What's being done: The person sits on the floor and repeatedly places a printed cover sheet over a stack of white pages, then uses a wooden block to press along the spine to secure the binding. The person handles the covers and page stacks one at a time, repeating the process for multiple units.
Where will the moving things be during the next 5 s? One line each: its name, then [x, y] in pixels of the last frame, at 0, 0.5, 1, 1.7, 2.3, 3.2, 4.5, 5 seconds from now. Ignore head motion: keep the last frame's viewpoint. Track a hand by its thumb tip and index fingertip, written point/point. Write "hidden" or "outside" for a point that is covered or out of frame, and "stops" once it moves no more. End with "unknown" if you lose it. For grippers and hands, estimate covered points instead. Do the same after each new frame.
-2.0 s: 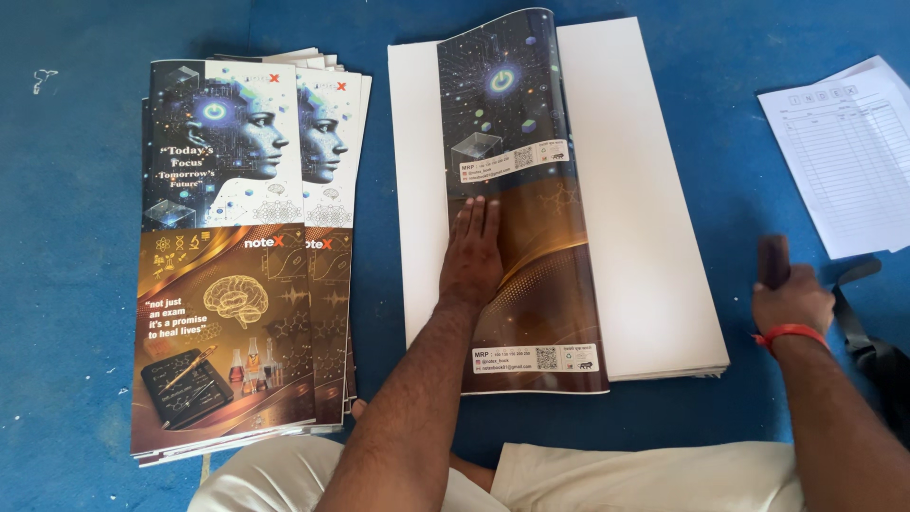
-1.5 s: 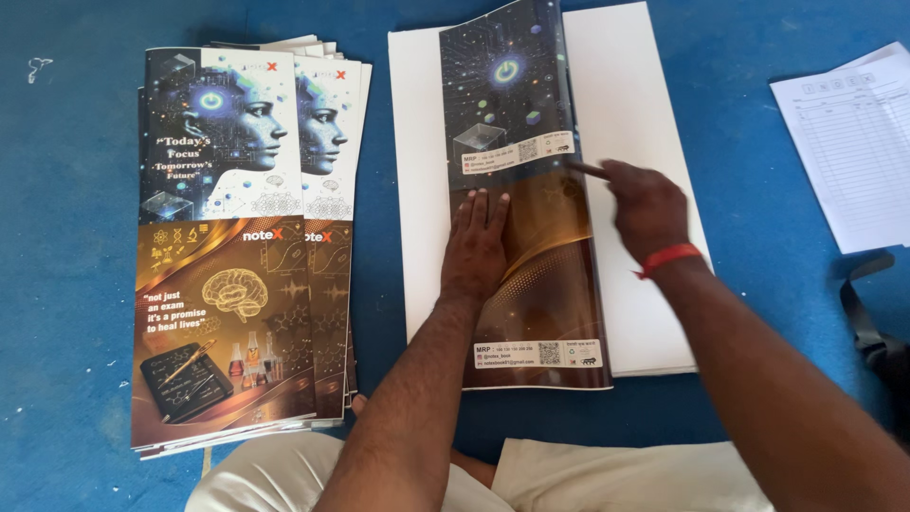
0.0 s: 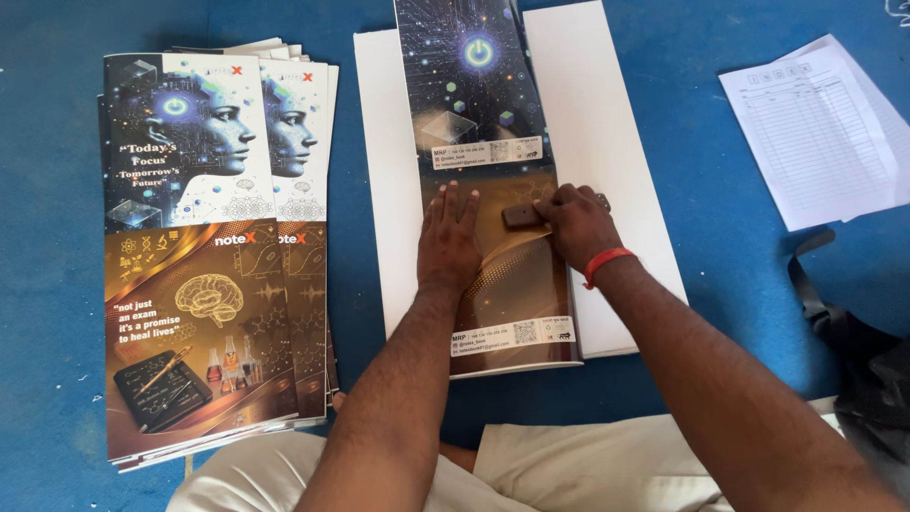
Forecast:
brown wooden block: [552, 212] [561, 236] [567, 259] [574, 295] [577, 319] [583, 365] [565, 279] [559, 234]
folded notebook with glossy printed cover: [491, 182] [492, 181] [490, 183] [494, 186] [494, 192] [492, 194] [477, 193] [471, 192]
left hand: [465, 229]/[473, 191] [463, 229]/[474, 192] [500, 238]/[473, 191] [503, 257]/[470, 193] [502, 258]/[469, 194] [501, 257]/[468, 195] [481, 255]/[462, 211] [477, 253]/[457, 207]
right hand: [553, 218]/[537, 205] [558, 248]/[545, 230] [562, 269]/[549, 251] [575, 305]/[555, 286] [582, 332]/[560, 312] [595, 373]/[570, 355] [568, 285]/[556, 261] [542, 261]/[552, 225]

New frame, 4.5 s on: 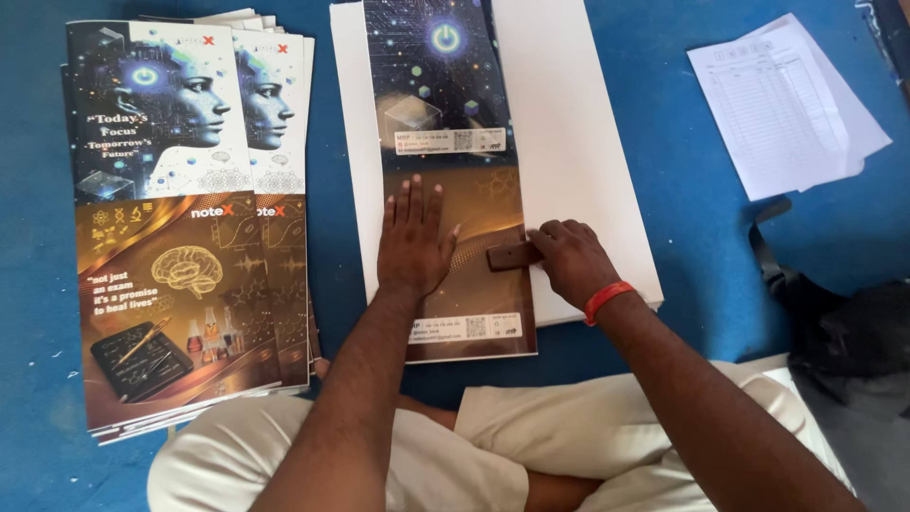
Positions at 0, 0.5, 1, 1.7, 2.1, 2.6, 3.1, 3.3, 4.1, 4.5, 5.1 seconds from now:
brown wooden block: [537, 252] [531, 208] [527, 171] [521, 146] [518, 130] [515, 117] [511, 104] [509, 99] [504, 85] [501, 74] [499, 61]
right hand: [540, 257]/[529, 235] [516, 236]/[525, 200] [503, 213]/[516, 164] [500, 194]/[510, 139] [492, 195]/[506, 123] [494, 190]/[503, 111] [490, 169]/[498, 100] [487, 157]/[496, 94] [481, 138]/[490, 79] [478, 127]/[488, 68] [475, 113]/[485, 55]

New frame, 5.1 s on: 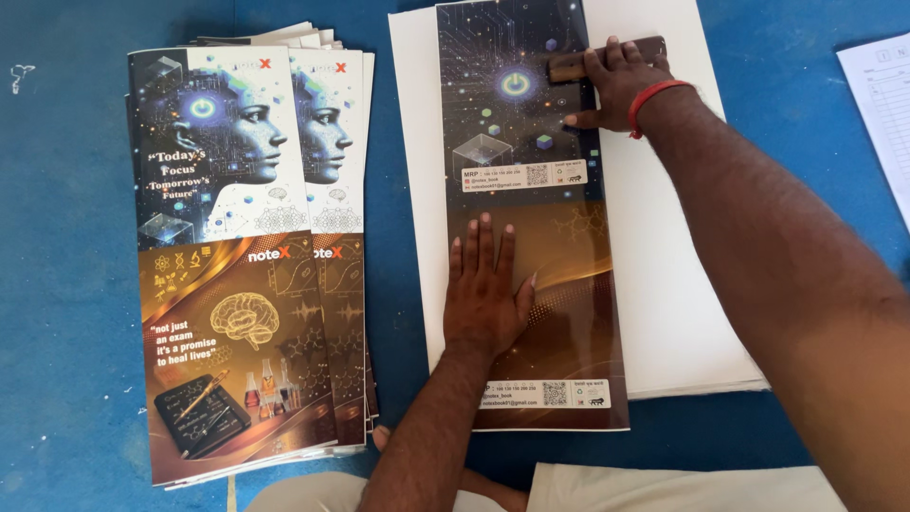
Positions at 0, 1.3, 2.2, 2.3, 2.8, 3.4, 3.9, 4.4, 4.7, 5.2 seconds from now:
brown wooden block: [606, 60] [601, 4] [700, 54] [718, 84] [780, 213] stops
folded notebook with glossy printed cover: [526, 205] [522, 202] [525, 194] [527, 194] [529, 198] [580, 285] [677, 276] [687, 319] [697, 321] [707, 338]
left hand: [531, 277]/[506, 224] [527, 273]/[501, 221] [529, 267]/[505, 214] [531, 266]/[507, 212] [529, 268]/[505, 216] [679, 125]/[577, 67] [556, 118]/[569, 62] [700, 59]/[677, 26] outside outside
right hand: [570, 122]/[587, 49] [591, 38]/outside [697, 78]/[711, 22] [705, 115]/[732, 68] [660, 237]/[670, 222] [626, 340]/[645, 267] [891, 274]/[901, 247] outside outside outside

